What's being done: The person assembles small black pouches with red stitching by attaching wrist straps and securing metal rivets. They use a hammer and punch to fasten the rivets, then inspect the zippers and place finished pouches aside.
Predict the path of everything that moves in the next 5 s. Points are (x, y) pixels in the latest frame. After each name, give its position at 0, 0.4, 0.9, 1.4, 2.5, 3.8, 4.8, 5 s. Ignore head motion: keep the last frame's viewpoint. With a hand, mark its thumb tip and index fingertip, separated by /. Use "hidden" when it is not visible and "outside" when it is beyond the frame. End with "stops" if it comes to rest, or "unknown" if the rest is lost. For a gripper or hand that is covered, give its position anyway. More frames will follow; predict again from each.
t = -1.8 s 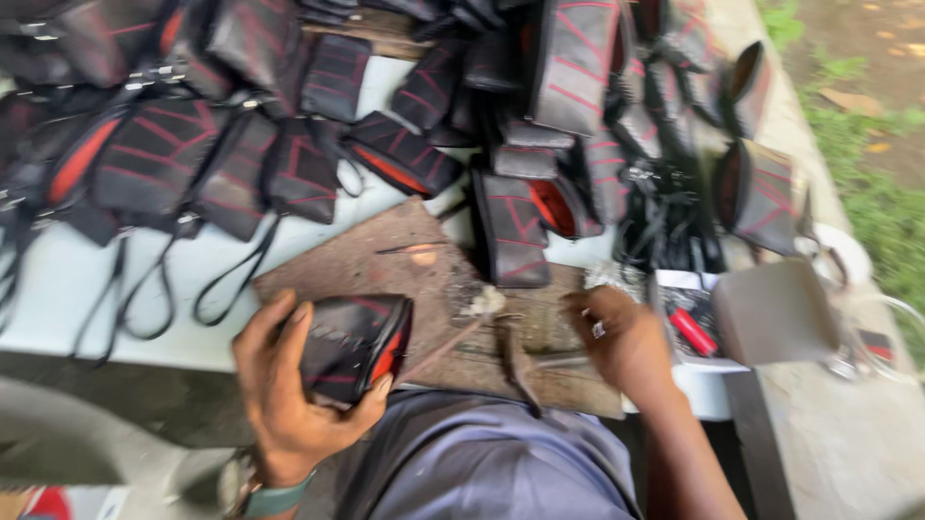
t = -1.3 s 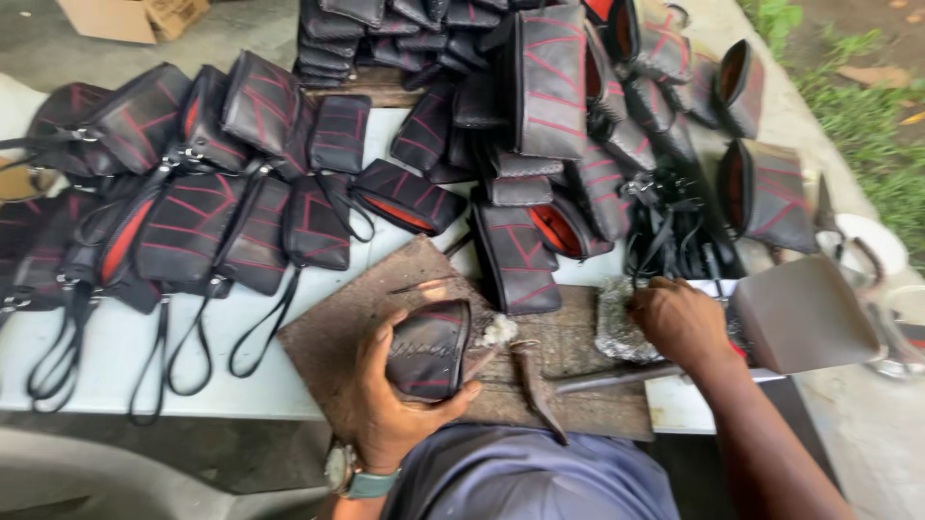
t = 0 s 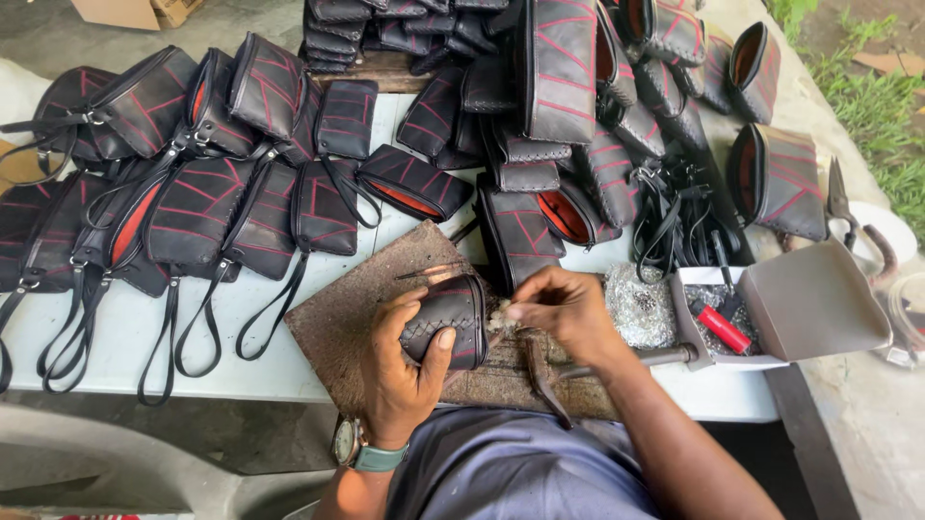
black pouch with red stitching: (445, 322) (438, 329) (434, 331) (432, 334) (440, 321) (462, 320) (461, 293) (460, 271)
black wrist strap: hidden hidden hidden hidden hidden hidden (637, 189) (619, 206)
left hand: (447, 331)/(412, 302) (434, 325)/(403, 304) (428, 327)/(399, 305) (427, 328)/(400, 307) (433, 315)/(406, 296) (468, 296)/(453, 302) (432, 325)/(436, 316) (435, 314)/(435, 304)
right hand: (512, 313)/(517, 305) (481, 313)/(481, 307) (476, 321)/(473, 312) (472, 315)/(488, 300) (480, 342)/(481, 281) (645, 187)/(641, 164) (680, 111)/(684, 110) (660, 134)/(667, 126)

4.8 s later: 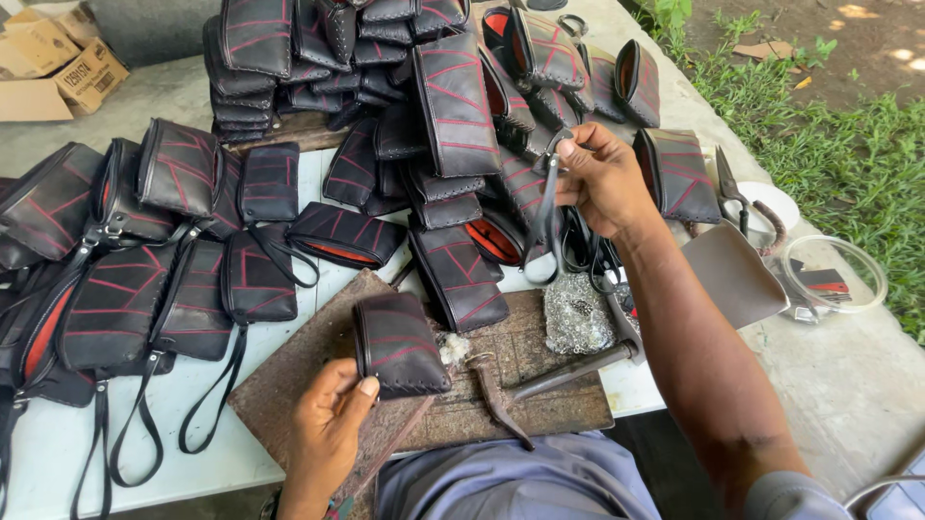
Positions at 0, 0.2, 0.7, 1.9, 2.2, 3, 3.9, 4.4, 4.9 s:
black pouch with red stitching: (399, 345) (395, 322) (383, 321) (403, 331) (395, 336) (394, 334) (385, 340) (389, 331) (390, 332)
black wrist strap: (545, 217) (530, 236) (504, 400) (439, 439) (439, 438) (428, 445) (409, 441) (432, 426) (437, 424)
red lighter: (625, 330) (625, 330) (625, 330) (633, 322) (635, 320) (761, 245) (812, 277) stops
left hand: (373, 384)/(377, 373) (376, 372)/(374, 361) (397, 353)/(399, 350) (398, 371)/(399, 370) (392, 372)/(398, 365) (388, 380)/(388, 376) (371, 379)/(373, 380) (376, 362)/(379, 369) (383, 359)/(391, 360)
right hand: (565, 144)/(569, 142) (551, 167)/(556, 159) (459, 336)/(459, 330) (555, 302)/(558, 290) (640, 314)/(637, 304) (762, 248)/(781, 210) (650, 299)/(649, 277) (650, 318)/(654, 310) (663, 309)/(666, 301)

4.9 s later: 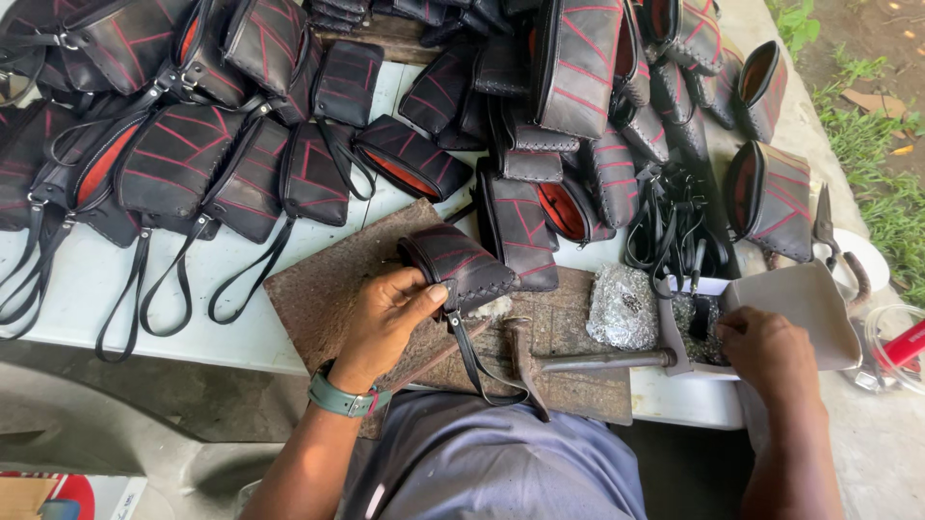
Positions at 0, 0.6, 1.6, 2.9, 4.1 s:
black pouch with red stitching: (457, 267) (462, 266) (445, 253) (434, 284) (517, 271)
black wrist strap: (480, 371) (476, 367) (493, 372) (524, 405) (531, 397)
left hand: (443, 292)/(449, 296) (447, 293)/(456, 289) (475, 309)/(469, 313) (517, 351)/(511, 321) (520, 358)/(528, 287)
right hand: (720, 327)/(725, 320) (737, 318)/(734, 311) (486, 309)/(515, 293) (520, 348)/(500, 311) (538, 360)/(542, 328)

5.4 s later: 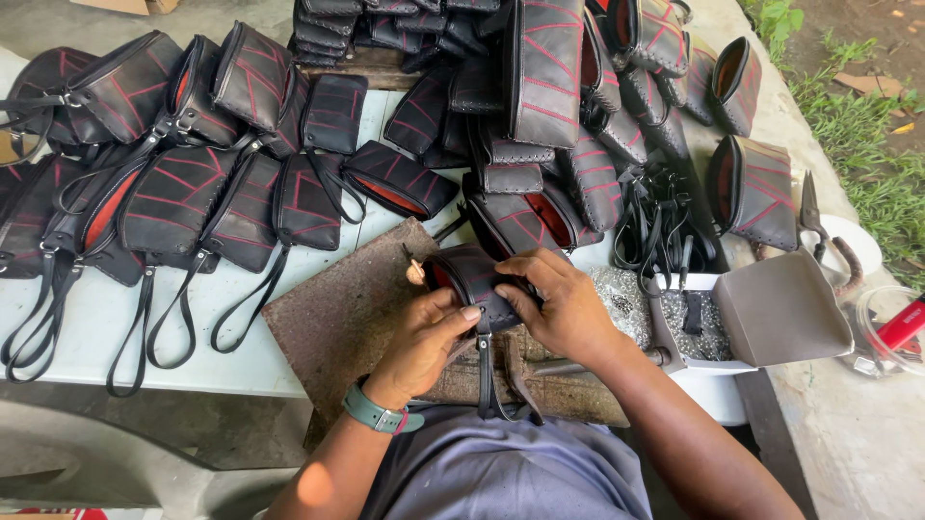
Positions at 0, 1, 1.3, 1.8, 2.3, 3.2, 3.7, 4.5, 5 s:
black pouch with red stitching: (474, 285) (468, 281) (468, 274) (472, 265) (464, 269) (442, 266) (443, 269) (440, 274) (437, 279)
black wrist strap: (487, 376) (543, 184) (562, 264) (477, 195) (451, 234) (432, 222) (449, 224) (422, 233) (405, 216)
left hand: (472, 315)/(482, 303) (440, 253)/(451, 250) (423, 242)/(458, 235) (455, 280)/(461, 262) (450, 278)/(449, 279) (440, 285)/(441, 278) (443, 283)/(445, 281) (431, 299)/(424, 306) (412, 293)/(405, 302)
right hand: (501, 293)/(505, 269) (487, 242)/(507, 240) (499, 248)/(509, 259) (489, 278)/(487, 209) (465, 266)/(464, 220) (455, 294)/(458, 274) (461, 284)/(465, 269) (443, 323)/(446, 306) (620, 296)/(628, 277)

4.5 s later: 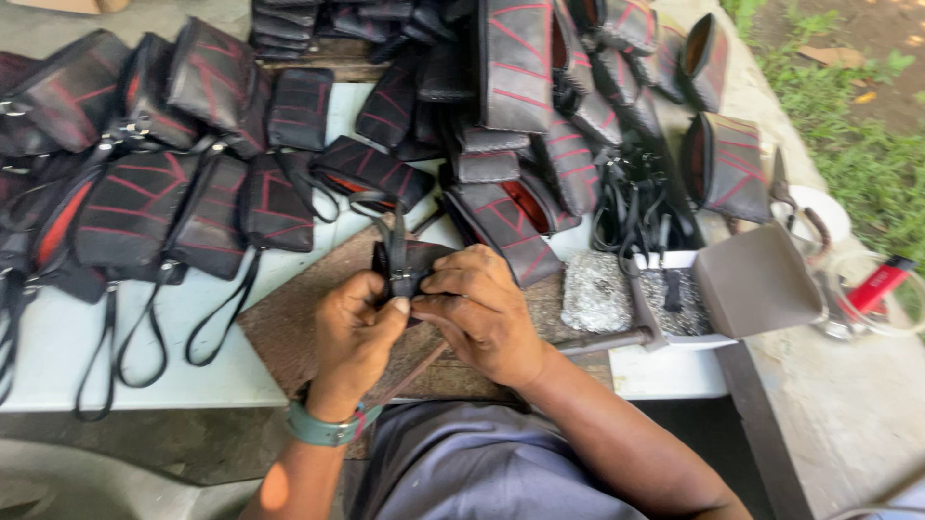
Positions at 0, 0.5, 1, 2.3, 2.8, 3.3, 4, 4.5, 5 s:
black pouch with red stitching: (415, 272) (414, 277) (421, 275) (450, 263) (429, 271) (433, 301) (424, 273) (344, 349) (404, 402)
black wrist strap: (393, 231) (376, 213) (382, 225) (409, 226) (385, 244) (444, 249) (391, 221) (325, 260) (407, 303)
left hand: (408, 298)/(401, 305) (388, 293)/(382, 303) (398, 282)/(389, 297) (451, 297)/(449, 296) (466, 314)/(453, 308) (486, 331)/(473, 328) (402, 278)/(395, 289) (284, 349)/(280, 361) (380, 357)/(375, 361)
right hand: (419, 322)/(420, 305) (599, 283)/(607, 263) (693, 303)/(691, 307) (474, 294)/(504, 269) (481, 303)/(505, 249) (492, 320)/(509, 267) (454, 321)/(473, 298) (434, 350)/(420, 338) (450, 417)/(446, 340)

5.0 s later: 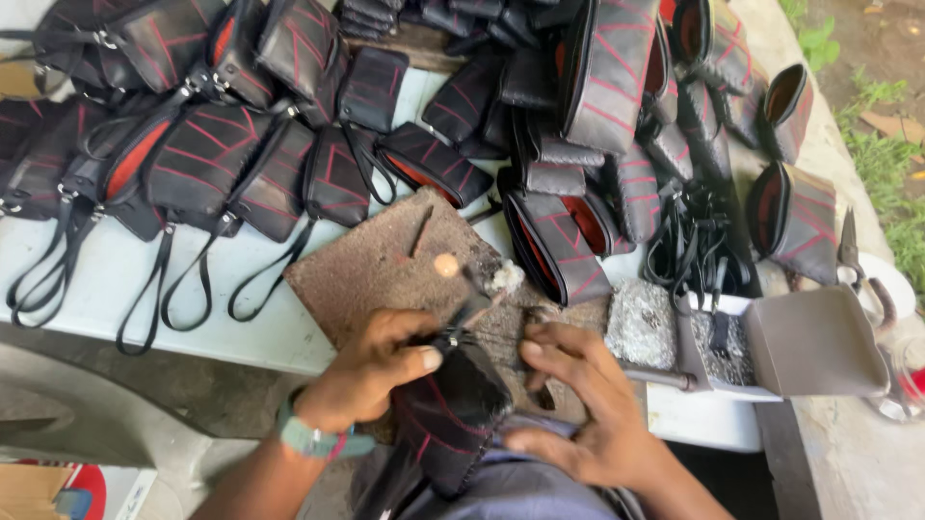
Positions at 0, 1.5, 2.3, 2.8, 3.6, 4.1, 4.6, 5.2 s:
black pouch with red stitching: (452, 412) (484, 426) (403, 490) (366, 450) (366, 438) (370, 438) (374, 430) (378, 425)
black wrist strap: (470, 311) (570, 354) (490, 432) (449, 405) (442, 401) (439, 397) (440, 390) (451, 385)
metal claw hammer: (593, 370) (593, 370) (593, 370) (593, 370) (593, 370) (575, 361) (581, 334) (440, 332)
metal rivet punch: (484, 214) (480, 196) (369, 360) (371, 317) (314, 404) (334, 404) (349, 396) (350, 401)
left hand: (436, 361)/(427, 364) (482, 195)/(477, 181) (400, 362)/(398, 360) (375, 328)/(388, 316) (335, 412)/(333, 400) (350, 416)/(348, 401) (353, 410)/(350, 391) (359, 416)/(355, 397)
right hand: (506, 438)/(515, 359) (506, 473)/(517, 428) outside/(436, 519) (380, 502)/(362, 486) (368, 477)/(350, 463) (550, 376)/(557, 340) (586, 349)/(589, 345) (476, 373)/(485, 345)

